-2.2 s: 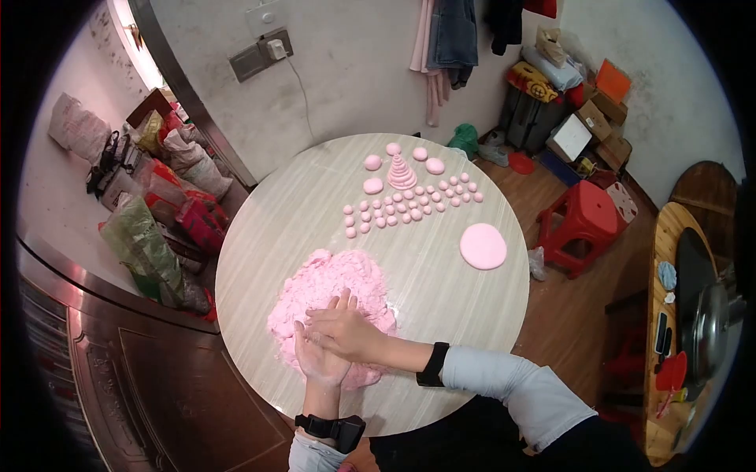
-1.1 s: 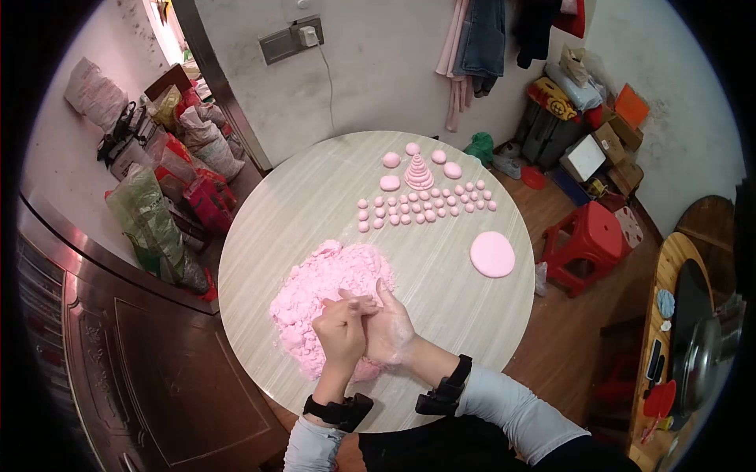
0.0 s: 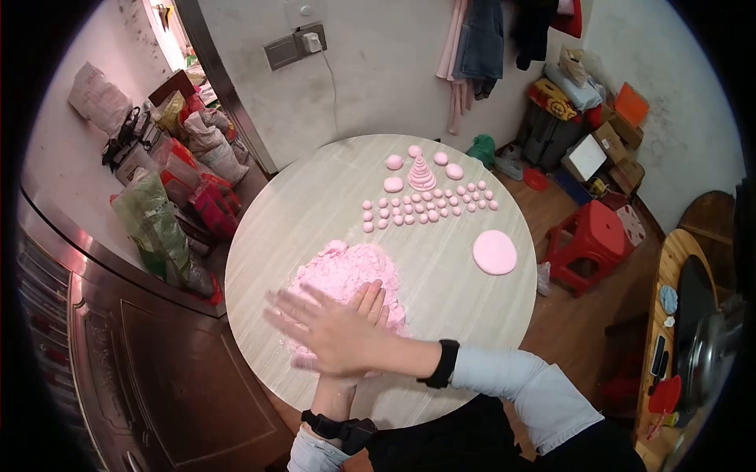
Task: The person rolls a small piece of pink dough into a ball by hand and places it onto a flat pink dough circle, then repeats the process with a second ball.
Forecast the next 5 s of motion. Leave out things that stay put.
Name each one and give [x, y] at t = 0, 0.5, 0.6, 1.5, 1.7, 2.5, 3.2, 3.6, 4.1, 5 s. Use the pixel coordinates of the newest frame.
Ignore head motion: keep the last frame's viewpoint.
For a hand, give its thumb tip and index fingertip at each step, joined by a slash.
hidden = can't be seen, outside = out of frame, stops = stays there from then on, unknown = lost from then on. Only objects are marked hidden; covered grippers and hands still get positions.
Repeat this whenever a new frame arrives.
small pink dough ball: hidden hidden hidden [365, 345] [377, 353] [393, 361] [407, 350] [381, 372] [393, 372] [389, 398]
left hand: [317, 305]/[353, 278] [318, 306]/[350, 275] [317, 302]/[348, 275] [332, 332]/[315, 272] [357, 356]/[323, 284] [403, 350]/[373, 271] [422, 385]/[381, 284] [371, 398]/[307, 270] [356, 411]/[312, 275] [396, 464]/[290, 327]
right hand: [298, 362]/[273, 308] [296, 372]/[272, 317] [301, 334]/[287, 280] [360, 290]/[337, 269] [383, 283]/[342, 268] [407, 293]/[366, 284] [408, 264]/[360, 249] [386, 320]/[365, 256] [402, 307]/[375, 242] [399, 333]/[361, 259]

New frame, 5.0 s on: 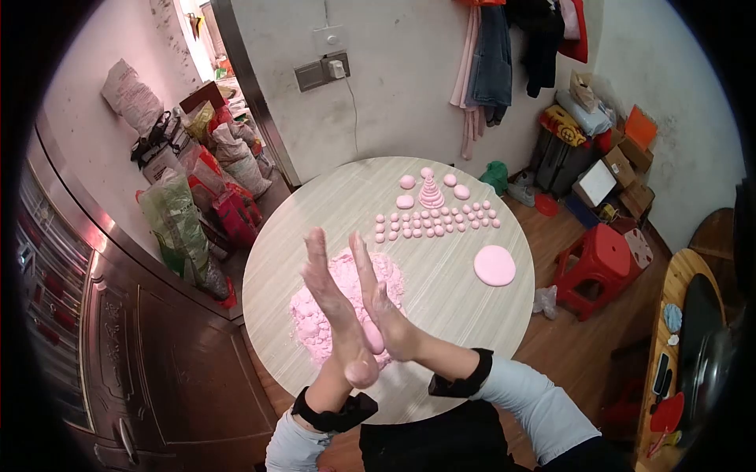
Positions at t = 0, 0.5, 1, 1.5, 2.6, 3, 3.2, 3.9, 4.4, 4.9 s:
small pink dough ball: [372, 336] [401, 335] [403, 340] [406, 344] [398, 361] [396, 362] [405, 361] [393, 358] [409, 359] [425, 355]
left hand: [370, 388]/[306, 255] [401, 366]/[367, 261] [384, 357]/[356, 254] [442, 362]/[409, 295] [406, 408]/[339, 305] [355, 409]/[284, 280] [383, 433]/[309, 310] [338, 406]/[251, 286] [391, 447]/[323, 332] [437, 398]/[430, 293]
right hand: [386, 286]/[364, 238] [404, 269]/[373, 248] [417, 277]/[383, 259] [425, 286]/[386, 264] [427, 290]/[379, 250] [427, 311]/[381, 257] [432, 295]/[389, 248] [436, 319]/[393, 255] [443, 289]/[414, 222] [473, 291]/[417, 245]

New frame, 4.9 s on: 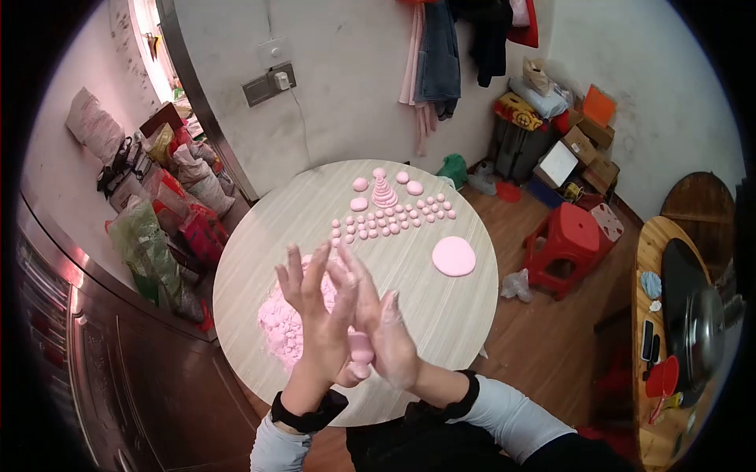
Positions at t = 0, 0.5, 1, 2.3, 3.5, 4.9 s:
small pink dough ball: [360, 348] hidden hidden hidden hidden [359, 326]
left hand: [379, 390]/[351, 287] [391, 367]/[386, 274] [372, 336]/[369, 270] [426, 345]/[404, 271] [416, 348]/[403, 276] [312, 302]/[327, 268]
right hand: [399, 281]/[349, 243] [383, 261]/[343, 245] unknown

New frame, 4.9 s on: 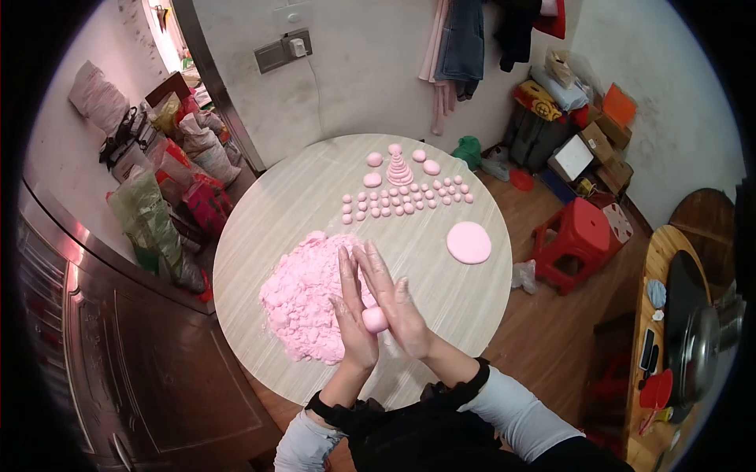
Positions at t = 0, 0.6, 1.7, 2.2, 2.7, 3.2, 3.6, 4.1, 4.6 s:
small pink dough ball: [374, 319] [377, 331] hidden [359, 330] [361, 340] [349, 347] [352, 359] [357, 359] [358, 363]
left hand: [324, 291]/[340, 250] [369, 367]/[339, 261] [326, 279]/[360, 252] [296, 281]/[328, 248] [308, 279]/[340, 246] [281, 284]/[312, 256] [303, 284]/[331, 259] [285, 296]/[316, 248] [270, 338]/[288, 262]
right hand: [414, 278]/[367, 249] [399, 286]/[357, 261] [331, 317]/[322, 221] [346, 286]/[349, 222] [400, 271]/[360, 213] [406, 312]/[342, 231] [429, 342]/[345, 227] [426, 340]/[375, 230] [435, 340]/[389, 243]

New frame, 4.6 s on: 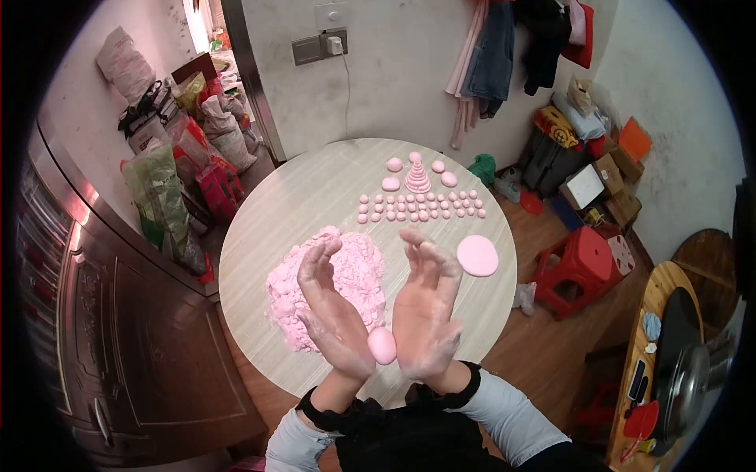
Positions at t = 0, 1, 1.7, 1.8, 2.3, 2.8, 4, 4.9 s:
small pink dough ball: [382, 345] [360, 363] [378, 334] [380, 333] [378, 316] [363, 320] [365, 338] [375, 326]
left hand: [296, 312]/[319, 243] [220, 389]/[217, 281] [312, 347]/[317, 251] [321, 337]/[325, 245] [320, 285]/[322, 221] unknown
right hand: [460, 325]/[423, 235] [413, 353]/[353, 275] [445, 272]/[407, 221] [447, 269]/[410, 223] [454, 268]/[417, 225] [433, 277]/[389, 230] [440, 292]/[378, 245] [438, 270]/[404, 221]

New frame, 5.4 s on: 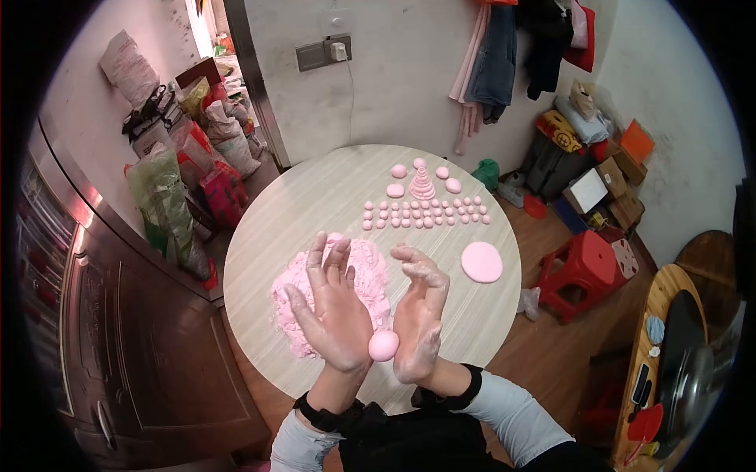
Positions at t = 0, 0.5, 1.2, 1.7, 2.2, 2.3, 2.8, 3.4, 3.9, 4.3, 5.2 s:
small pink dough ball: [383, 345] [381, 316] hidden hidden [379, 316] [379, 318] [399, 325] [498, 288] [487, 270] stops
left hand: [285, 287]/[330, 238] [375, 289]/[400, 281] [355, 277]/[394, 263] [346, 276]/[385, 257] [335, 284]/[371, 256] [336, 282]/[373, 254] [353, 285]/[389, 260] [297, 306]/[313, 289] [284, 299]/[308, 282] [283, 300]/[305, 284] [288, 303]/[310, 289]
right hand: [442, 328]/[408, 257] [417, 240]/[422, 216] [390, 342]/[376, 271] [356, 339]/[339, 280] [388, 311]/[375, 268] [396, 328]/[385, 288] [409, 339]/[405, 309] [491, 299]/[498, 281] [482, 279]/[487, 262] [480, 280]/[487, 263] [489, 276]/[490, 262]

